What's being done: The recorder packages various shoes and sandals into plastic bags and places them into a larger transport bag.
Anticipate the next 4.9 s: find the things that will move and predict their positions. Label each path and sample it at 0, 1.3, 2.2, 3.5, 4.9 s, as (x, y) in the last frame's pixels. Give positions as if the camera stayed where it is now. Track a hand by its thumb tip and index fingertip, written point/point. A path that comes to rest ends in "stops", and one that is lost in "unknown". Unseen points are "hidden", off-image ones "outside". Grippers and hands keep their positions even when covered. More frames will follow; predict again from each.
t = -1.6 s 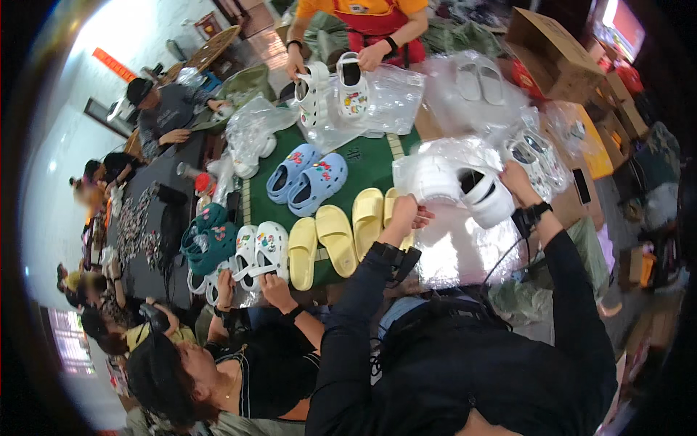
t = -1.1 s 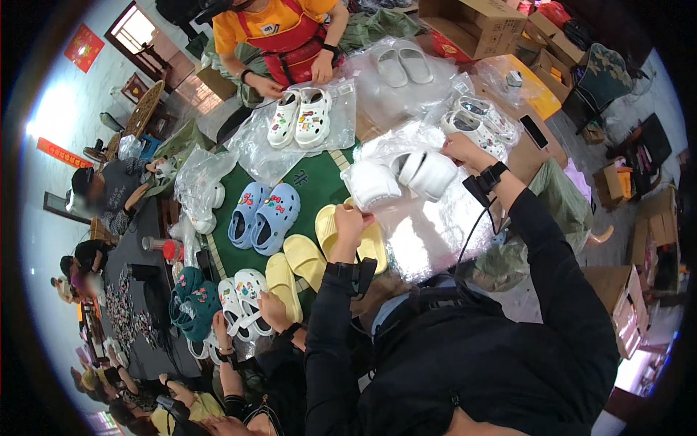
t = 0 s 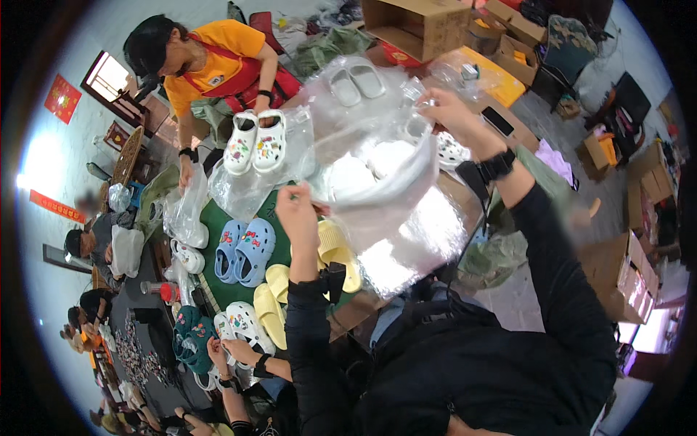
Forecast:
white sandals in clear plastic bag: (372, 169) (542, 197) (511, 234) hidden hidden
blue clog with charms: (255, 252) (255, 252) (255, 252) (255, 252) (265, 241)
green woven sack: (512, 223) (515, 228) (529, 205) (529, 195) (529, 195)
left hand: (303, 182)/(305, 191) (500, 229)/(501, 218) (482, 300)/(492, 298) (404, 250)/(404, 247) (249, 252)/(246, 244)
right hand: (421, 111)/(420, 109) (558, 203)/(558, 199) (516, 225)/(519, 226) (443, 220)/(447, 219) (414, 229)/(416, 224)

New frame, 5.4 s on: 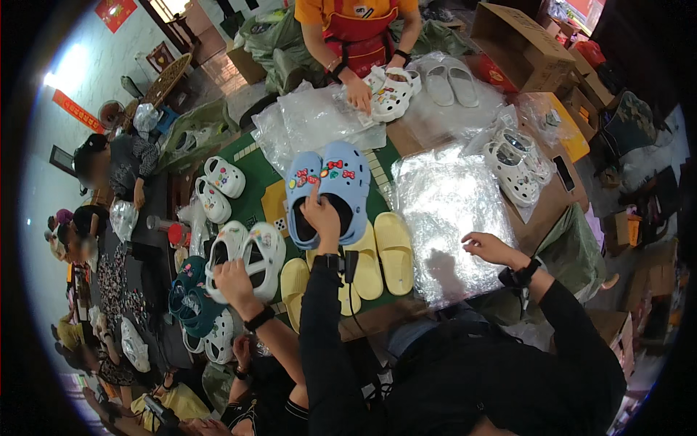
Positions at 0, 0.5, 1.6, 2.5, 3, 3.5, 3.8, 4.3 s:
blue clog with charms: (303, 198) (382, 207) (424, 225) (446, 229) (446, 224) (499, 287) (493, 281) (485, 260)
blue clog with charms: (345, 192) (421, 194) (494, 202) (475, 213) (474, 211) (499, 250) (501, 246) (501, 227)
left hand: (322, 199)/(318, 182) (410, 209)/(397, 193) (430, 233)/(421, 211) (452, 291)/(454, 285) (444, 292)/(448, 276) (447, 255)/(452, 237) (443, 246)/(456, 223) (455, 244)/(455, 227)
right hand: (465, 247)/(464, 242) (432, 212)/(441, 175) (511, 209)/(512, 187) (477, 237)/(476, 222) (464, 225)/(460, 219) (514, 271)/(504, 268) (509, 269)/(503, 266) (502, 257)/(496, 254)

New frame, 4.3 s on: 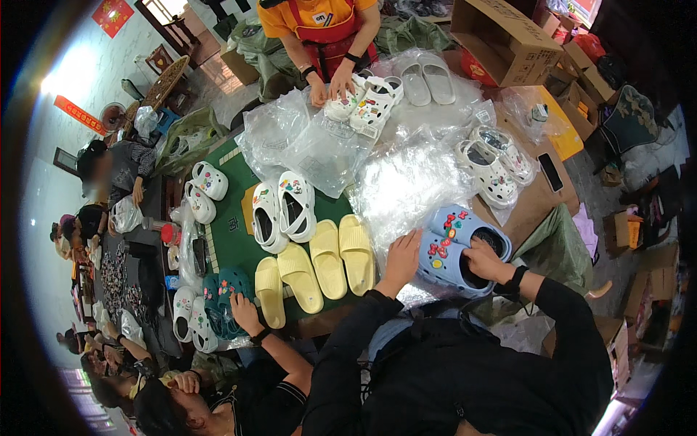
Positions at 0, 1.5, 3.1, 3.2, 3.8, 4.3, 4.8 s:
blue clog with charms: (449, 265) (410, 216) (410, 219) (410, 219) (410, 219) (409, 219) (440, 210)
blue clog with charms: (469, 230) (441, 193) (424, 188) (424, 188) (436, 194) (437, 196) (473, 178)
clear plastic bag with printed label: hidden (314, 155) (314, 155) (314, 155) (314, 155) (308, 155) (347, 255)
left hand: (417, 247)/(418, 230) (415, 261)/(416, 257) (411, 259)/(415, 245) (412, 259)/(415, 246) (338, 188)/(330, 170) (284, 184)/(284, 172) (289, 239)/(299, 250)
right hand: (470, 262)/(464, 258) (438, 218)/(435, 215) (415, 180)/(416, 168) (415, 179)/(416, 166) (430, 205)/(432, 194) (430, 227)/(441, 215) (474, 211)/(477, 199)

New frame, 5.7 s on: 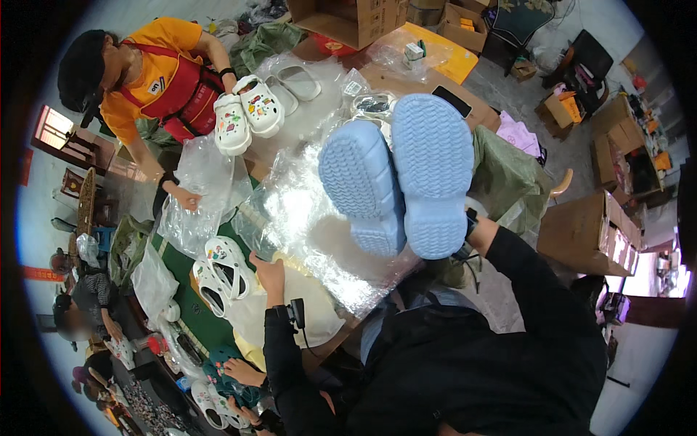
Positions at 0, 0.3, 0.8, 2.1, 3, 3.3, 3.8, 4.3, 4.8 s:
blue clog with charms: hidden hidden hidden hidden (420, 171) (402, 206) (396, 272) (374, 262) (358, 256)
blue clog with charms: hidden hidden hidden hidden hidden (382, 163) (374, 234) (364, 222) (360, 216)
clear plastic bag with printed label: (285, 294) (292, 297) (292, 300) (224, 291) (311, 236) (293, 240) (292, 231) (279, 244) (282, 246)
left hand: (277, 260)/(254, 253) (280, 262)/(258, 259) (276, 257)/(274, 261) (269, 250)/(255, 230) (312, 283)/(317, 278) (295, 265)/(288, 250) (321, 257)/(311, 248) (320, 273)/(311, 257) (323, 274)/(318, 275)

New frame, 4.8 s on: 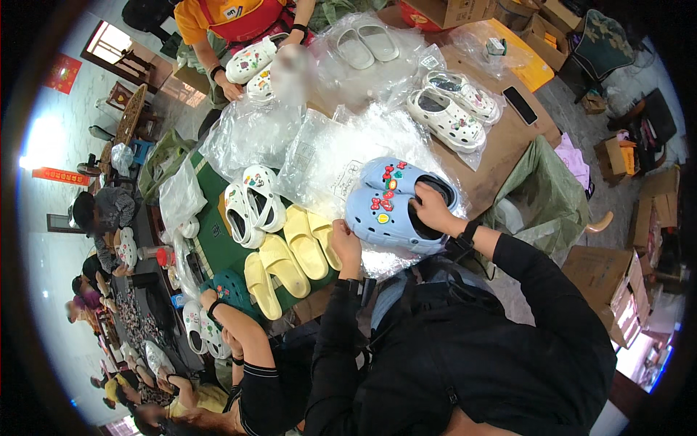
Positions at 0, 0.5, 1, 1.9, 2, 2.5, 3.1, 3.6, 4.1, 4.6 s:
blue clog with charms: (392, 220) (394, 219) (395, 221) (399, 237) (399, 239) (398, 242) (412, 245) (412, 245) (412, 245) (374, 213)
blue clog with charms: (407, 181) (409, 183) (415, 187) (405, 196) (403, 198) (409, 199) (416, 201) (414, 208) (414, 208) (401, 185)
clear plastic bag with printed label: (332, 174) (329, 179) (330, 183) (320, 210) (318, 212) (314, 216) (317, 212) (319, 223) (318, 204) (349, 161)
left hand: (352, 228)/(348, 227) (346, 222)/(341, 220) (365, 236)/(364, 220) (382, 212)/(376, 203) (383, 208)/(376, 196) (376, 187)/(371, 187) (386, 178)/(386, 178) (389, 177)/(390, 180) (401, 179)/(400, 178) (417, 201)/(411, 189)
right hand: (410, 201)/(413, 195) (411, 200)/(417, 196) (415, 204)/(422, 200) (404, 228)/(403, 221) (403, 229)/(399, 221) (400, 231)/(394, 217) (437, 200)/(423, 184) (435, 200)/(420, 186) (436, 206)/(421, 190) (437, 201)/(431, 186)

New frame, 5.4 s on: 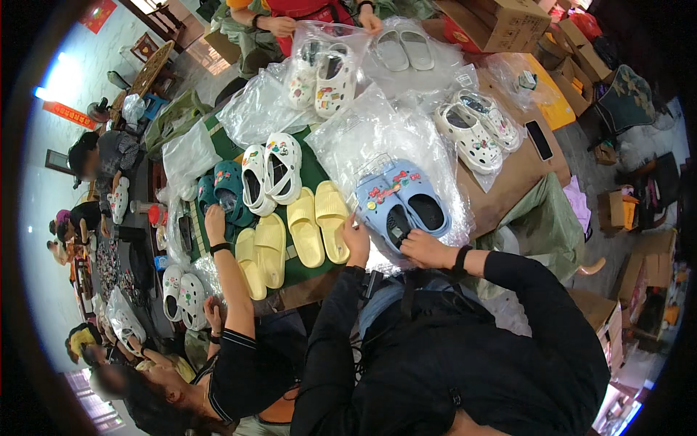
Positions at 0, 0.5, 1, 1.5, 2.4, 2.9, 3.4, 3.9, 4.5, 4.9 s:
blue clog with charms: (384, 215) (400, 203) (414, 197) (398, 194) (378, 220) (373, 216) (370, 215) (376, 214) (353, 196) (336, 210)
blue clog with charms: (418, 197) (433, 185) (445, 183) (431, 181) (413, 195) (416, 196) (392, 183) (387, 178) (385, 178) (371, 186)
clear plastic bag with printed label: (365, 153) (381, 145) (384, 143) (357, 163) (338, 185) (336, 181) (340, 171) (340, 181) (331, 170) (324, 181)
left hand: (360, 224)/(350, 214) (373, 203)/(372, 201) (382, 200)/(381, 203) (396, 224)/(392, 226) (399, 192)/(398, 190) (412, 180)/(412, 177) (440, 206)/(436, 202) (380, 235)/(373, 227) (376, 236)/(374, 231) (369, 251)/(367, 247)
right hand: (414, 258)/(409, 251) (430, 246)/(426, 228) (444, 245)/(423, 225) (428, 234)/(407, 230) (439, 215)/(439, 198) (443, 223)/(445, 189) (429, 210)/(437, 204) (428, 239)/(413, 212) (403, 238)/(395, 228) (387, 235)/(375, 227)

